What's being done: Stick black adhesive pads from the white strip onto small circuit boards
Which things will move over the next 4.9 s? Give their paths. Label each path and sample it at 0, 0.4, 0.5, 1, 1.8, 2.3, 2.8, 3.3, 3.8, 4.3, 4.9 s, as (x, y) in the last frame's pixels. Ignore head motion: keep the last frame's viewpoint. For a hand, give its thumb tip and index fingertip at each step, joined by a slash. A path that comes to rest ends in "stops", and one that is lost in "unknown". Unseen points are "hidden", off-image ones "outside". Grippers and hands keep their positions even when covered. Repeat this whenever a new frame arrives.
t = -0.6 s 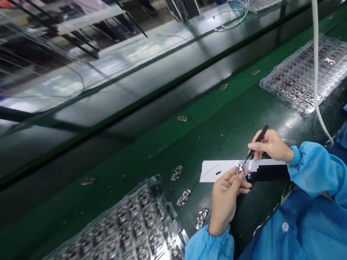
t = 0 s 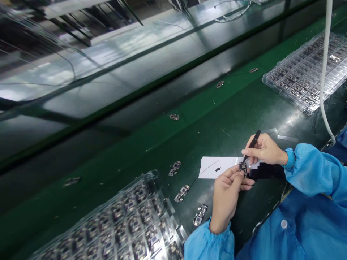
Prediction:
black tweezers: (252, 145) (253, 148) (258, 139) (256, 131) (254, 130) (256, 131) (255, 127) (269, 143) (268, 145) (268, 145) (276, 123)
small circuit board: (243, 168) (243, 170) (241, 171) (126, 143) hidden hidden hidden (96, 174) stops
small circuit board: (174, 116) (174, 116) (174, 116) (174, 116) hidden hidden (140, 136) (269, 184) (269, 184) (269, 184) (245, 168)
left hand: (247, 170)/(246, 167) (245, 168)/(245, 171) (244, 169)/(245, 174) (131, 144)/(127, 145) (156, 133)/(150, 134) (148, 139)/(145, 142) (142, 135)/(140, 138) (261, 197)/(262, 195) (261, 189)/(262, 192) (262, 188)/(262, 190) (249, 171)/(247, 170)
right hand: (239, 156)/(247, 153) (239, 159)/(246, 156) (244, 148)/(248, 146) (244, 134)/(248, 135) (244, 134)/(247, 135) (245, 134)/(248, 134) (245, 132)/(249, 131) (260, 152)/(264, 147) (258, 156)/(264, 151) (258, 156)/(264, 152) (266, 127)/(268, 128)

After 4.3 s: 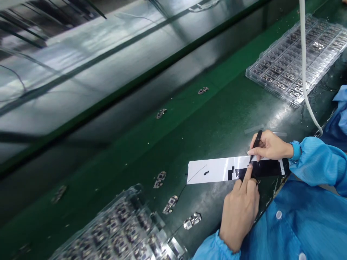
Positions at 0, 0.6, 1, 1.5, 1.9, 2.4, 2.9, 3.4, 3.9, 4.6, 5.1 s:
black tweezers: (256, 144) (261, 121) (244, 146) (241, 149) (242, 149) (243, 146) (242, 148) (248, 164) (246, 132) (246, 123) (247, 123)
small circuit board: (257, 183) (232, 173) (233, 172) (235, 172) (236, 174) (232, 176) (235, 174) (233, 176) (100, 177) (81, 190) (63, 203)
small circuit board: (161, 113) (161, 113) (161, 113) (161, 113) (161, 113) (161, 113) (161, 113) (161, 113) (161, 113) (33, 157) hidden
left hand: (254, 188)/(255, 189) (238, 174)/(237, 172) (239, 173)/(241, 171) (239, 176)/(242, 174) (236, 172)/(241, 174) (233, 172)/(240, 174) (237, 174)/(241, 173) (234, 174)/(240, 179) (129, 170)/(134, 170) (87, 153)/(83, 152) unknown
right hand: (246, 158)/(253, 151) (249, 127)/(255, 126) (230, 162)/(238, 154) (228, 164)/(237, 156) (229, 164)/(237, 156) (230, 159)/(238, 154) (229, 164)/(237, 157) (234, 172)/(237, 170) (236, 139)/(237, 138) (243, 129)/(237, 124) (238, 130)/(242, 127)

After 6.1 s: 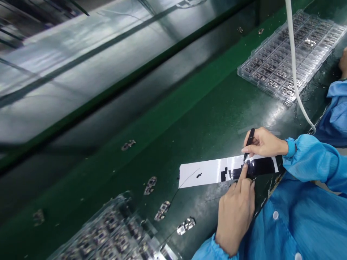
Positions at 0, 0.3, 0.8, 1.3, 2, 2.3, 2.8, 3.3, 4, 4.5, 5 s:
black tweezers: (249, 142) (249, 143) (249, 142) (250, 143) (250, 133) (236, 150) (236, 154) (235, 156) (236, 169) (238, 151) (236, 125)
small circuit board: hidden hidden hidden hidden (230, 176) (229, 179) (230, 177) (229, 176) (228, 180) (222, 182) (94, 144)
small circuit board: (128, 145) (128, 145) (128, 145) (128, 145) (128, 145) (128, 145) (128, 145) (128, 145) (128, 145) (128, 145) (53, 197)
left hand: (251, 185)/(250, 188) (251, 185)/(251, 189) (251, 186)/(250, 189) (251, 185)/(250, 190) (236, 179)/(236, 180) (236, 179)/(236, 178) (235, 180)/(234, 174) (237, 181)/(235, 173) (236, 183)/(233, 177) (231, 183)/(228, 178) (108, 141)/(111, 144)
right hand: (239, 155)/(246, 149) (239, 156)/(246, 149) (239, 154)/(247, 148) (239, 154)/(246, 148) (237, 143)/(244, 139) (223, 164)/(233, 155) (223, 170)/(234, 160) (224, 172)/(234, 164) (230, 176)/(233, 175) (226, 165)/(234, 159) (224, 131)/(232, 130)

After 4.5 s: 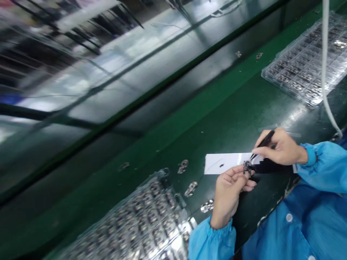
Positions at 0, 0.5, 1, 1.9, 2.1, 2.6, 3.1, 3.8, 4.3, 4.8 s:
black tweezers: (263, 144) (260, 121) (258, 123) (278, 130) (289, 147) (277, 144) (273, 144) (277, 135) (260, 141) (256, 146)
small circuit board: (248, 168) (157, 124) (144, 136) stops
small circuit board: (125, 165) (108, 173) (101, 176) (228, 177) (260, 177) hidden hidden (246, 164) stops
left hand: (252, 172)/(248, 168) (161, 125)/(162, 127) (112, 170)/(107, 173) (258, 202)/(263, 196) (262, 183)/(265, 181) (265, 181)/(263, 184) (265, 178)/(264, 182) (251, 169)/(252, 170) (249, 167)/(250, 163) (250, 169)/(251, 162)
right hand: (252, 154)/(258, 150) (249, 126)/(256, 125) (249, 126)/(253, 129) (265, 137)/(268, 131) (280, 156)/(280, 153) (265, 149)/(271, 143) (261, 151)/(269, 147) (266, 137)/(271, 137) (248, 149)/(256, 146) (243, 157)/(252, 151)

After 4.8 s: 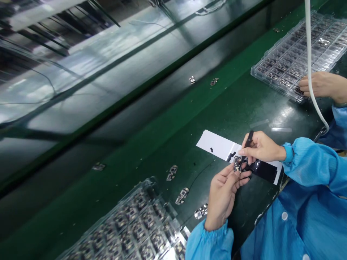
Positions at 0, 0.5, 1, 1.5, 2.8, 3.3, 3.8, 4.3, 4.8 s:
black tweezers: (247, 145) (246, 147) (257, 124) (255, 118) (261, 139) stops
small circuit board: (238, 162) (238, 164) (225, 163) (135, 131) (80, 167) stops
left hand: (243, 169)/(243, 162) (243, 169)/(242, 165) (231, 167)/(230, 163) (139, 136)/(134, 134) (251, 172)/(252, 161) stops
right hand: (234, 157)/(243, 151) (235, 158)/(242, 154) (245, 129)/(252, 128) (245, 120)/(251, 121) (250, 146)/(258, 144) (250, 148)/(257, 144) stops

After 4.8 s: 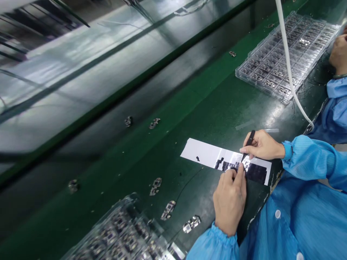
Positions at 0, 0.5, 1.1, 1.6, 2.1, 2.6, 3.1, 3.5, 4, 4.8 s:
black tweezers: (248, 144) (243, 127) (230, 119) (229, 124) (222, 146) (221, 148) (222, 148) (222, 144) (228, 130) (227, 131)
small circuit board: (128, 121) (128, 121) (95, 131) (108, 158) (205, 171) (206, 171) (208, 170) (202, 174) (99, 167) (68, 187)
left hand: (241, 174)/(242, 165) (221, 167)/(223, 161) (108, 129)/(102, 129) (132, 164)/(137, 166) (219, 173)/(218, 166) (221, 174)/(220, 167) (222, 173)/(220, 169) (222, 173)/(220, 170) (132, 166)/(126, 165) (77, 186)/(79, 190)
right hand: (237, 154)/(245, 151) (227, 135)/(236, 134) (215, 122)/(225, 126) (214, 129)/(225, 132) (207, 159)/(219, 151) (208, 163)/(219, 154) (208, 165)/(219, 155) (210, 154)/(220, 148) (215, 135)/(225, 134) (217, 136)/(224, 139)

